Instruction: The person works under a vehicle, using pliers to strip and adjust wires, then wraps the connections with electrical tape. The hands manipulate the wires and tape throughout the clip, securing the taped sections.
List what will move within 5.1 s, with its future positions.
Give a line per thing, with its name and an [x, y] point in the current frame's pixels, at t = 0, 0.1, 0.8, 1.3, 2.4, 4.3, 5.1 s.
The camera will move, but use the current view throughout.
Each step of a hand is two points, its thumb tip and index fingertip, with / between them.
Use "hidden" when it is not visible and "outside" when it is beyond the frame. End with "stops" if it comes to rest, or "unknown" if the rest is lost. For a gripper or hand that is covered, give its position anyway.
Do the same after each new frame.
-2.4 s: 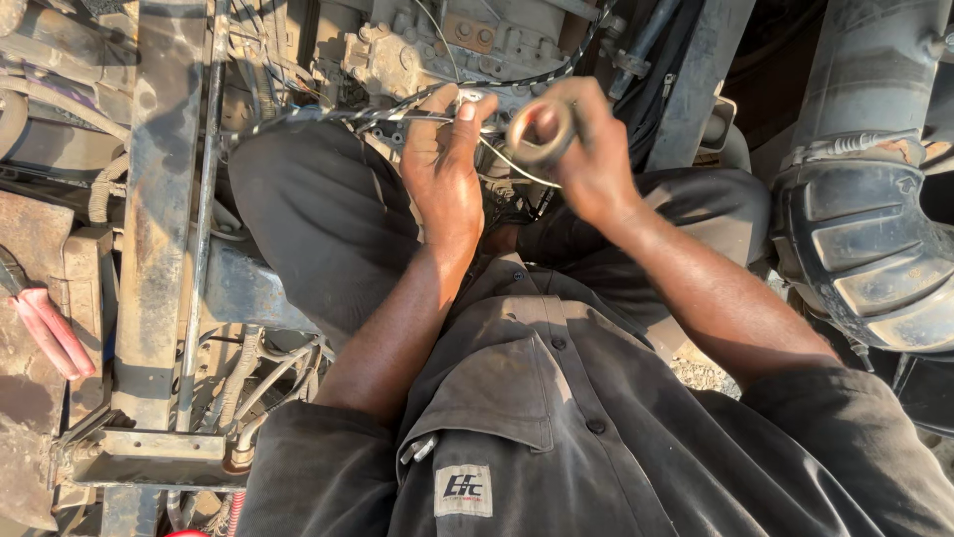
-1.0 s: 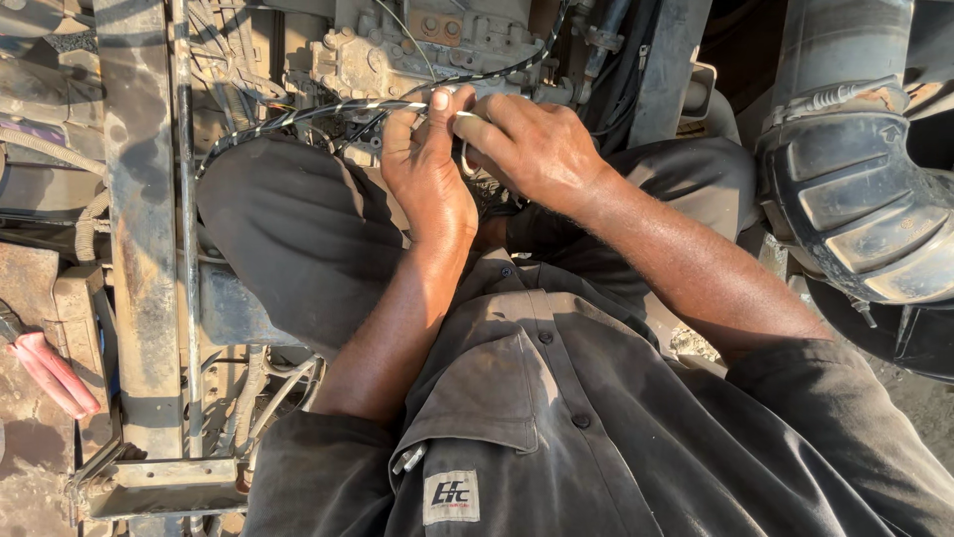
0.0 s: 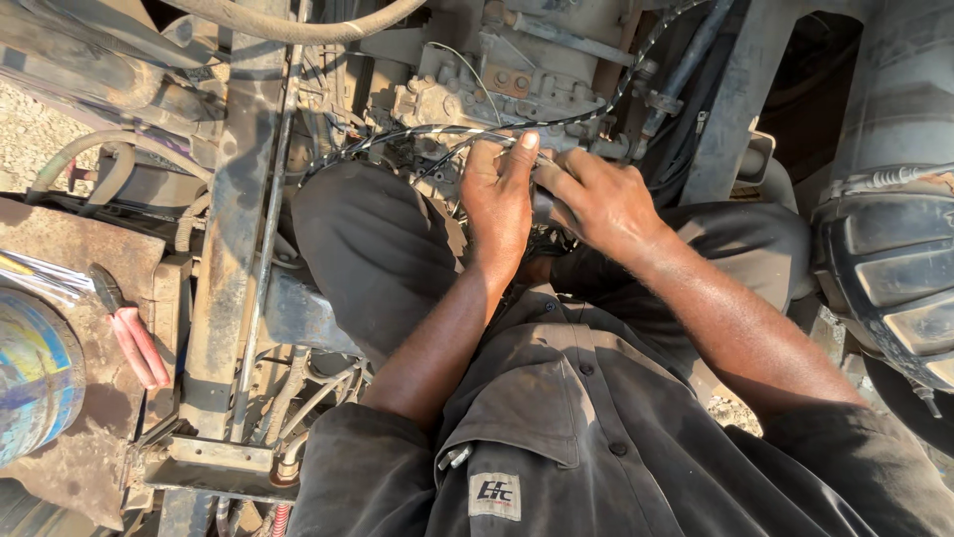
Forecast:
black electrical tape roll: [549, 206] [551, 197] [551, 180] [568, 178] [536, 165] outside outside
partly taped wire bundle: [499, 139] [489, 133] [509, 131] [513, 141] [505, 110] outside outside
left hand: [527, 138]/[523, 151] [520, 138]/[519, 149] [544, 145]/[527, 132] [562, 159]/[555, 138] [530, 122]/[506, 102] outside outside
right hand: [559, 200]/[545, 168] [565, 179]/[553, 159] [567, 190]/[564, 147] [565, 166]/[560, 171] [567, 147]/[567, 101] [856, 5]/outside [448, 14]/outside

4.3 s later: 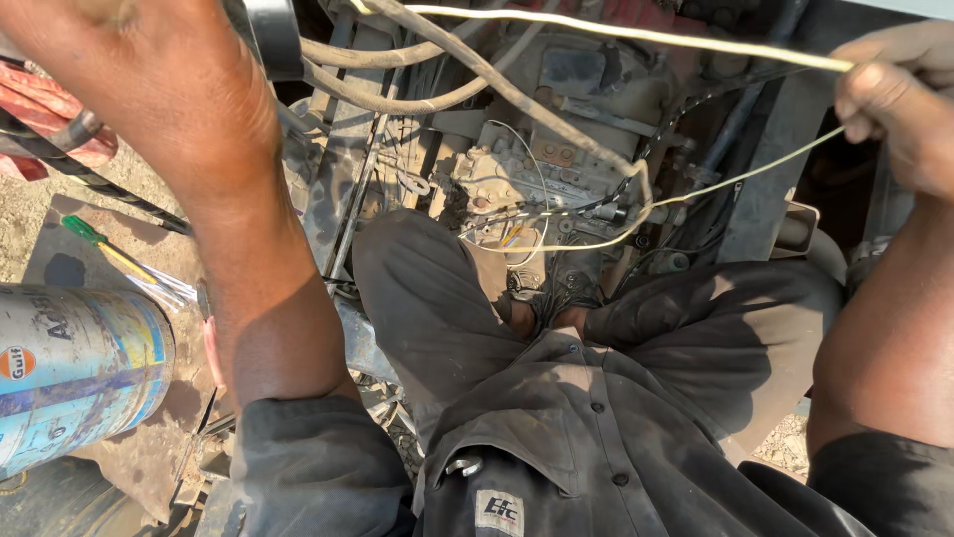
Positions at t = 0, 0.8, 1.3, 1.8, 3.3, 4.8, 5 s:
black electrical tape roll: [271, 36] outside [430, 51] [398, 89] [521, 137] hidden [512, 164]
partly taped wire bundle: [380, 7] outside outside [394, 41] [491, 97] [495, 119] [485, 110]
left hand: outside outside outside outside [493, 102]/[462, 46] [517, 121]/[493, 82] [516, 116]/[489, 90]
right hand: [853, 75]/[837, 69] [482, 76]/[499, 8] [466, 58]/[452, 49] [630, 251]/[618, 293] [521, 131]/[514, 140] [533, 128]/[522, 106] [533, 149]/[538, 95]

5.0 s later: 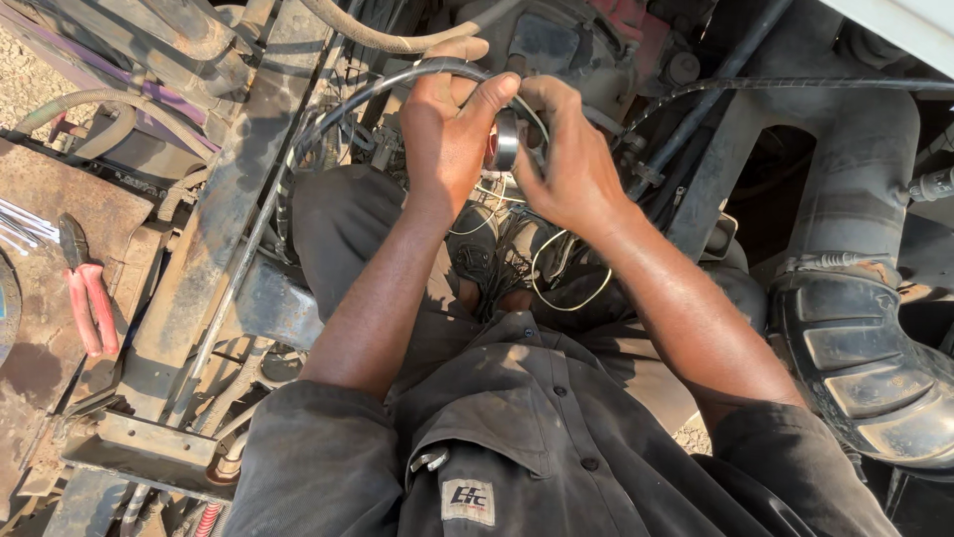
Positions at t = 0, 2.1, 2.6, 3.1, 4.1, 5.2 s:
black electrical tape roll: [504, 140] hidden hidden [531, 174] [542, 127] [509, 147]
partly taped wire bundle: [477, 73] hidden hidden [539, 137] [495, 127] [516, 109]

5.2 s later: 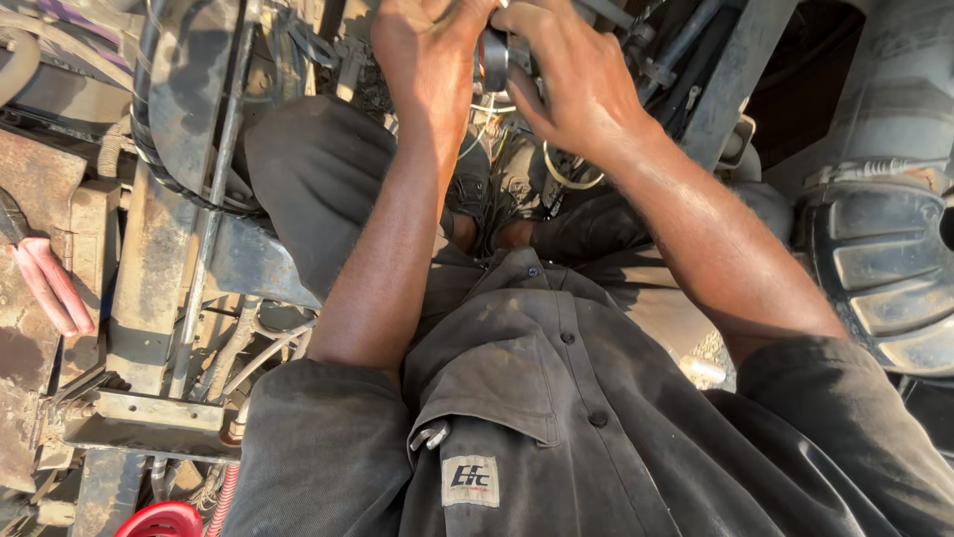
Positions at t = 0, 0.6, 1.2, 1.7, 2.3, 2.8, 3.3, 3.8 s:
black electrical tape roll: [493, 60] [489, 53] [509, 37] [525, 24] [521, 51] [509, 39] [495, 22] [480, 5]
partly taped wire bundle: [499, 6] [504, 20] [526, 29] [546, 109] [540, 119] outside [565, 39] outside
left hand: outside outside [494, 0]/outside outside outside outside unknown
right hand: [525, 59]/[515, 0] [537, 19]/outside [522, 17]/[508, 21] outside [524, 25]/outside [535, 16]/outside outside/[551, 3] outside

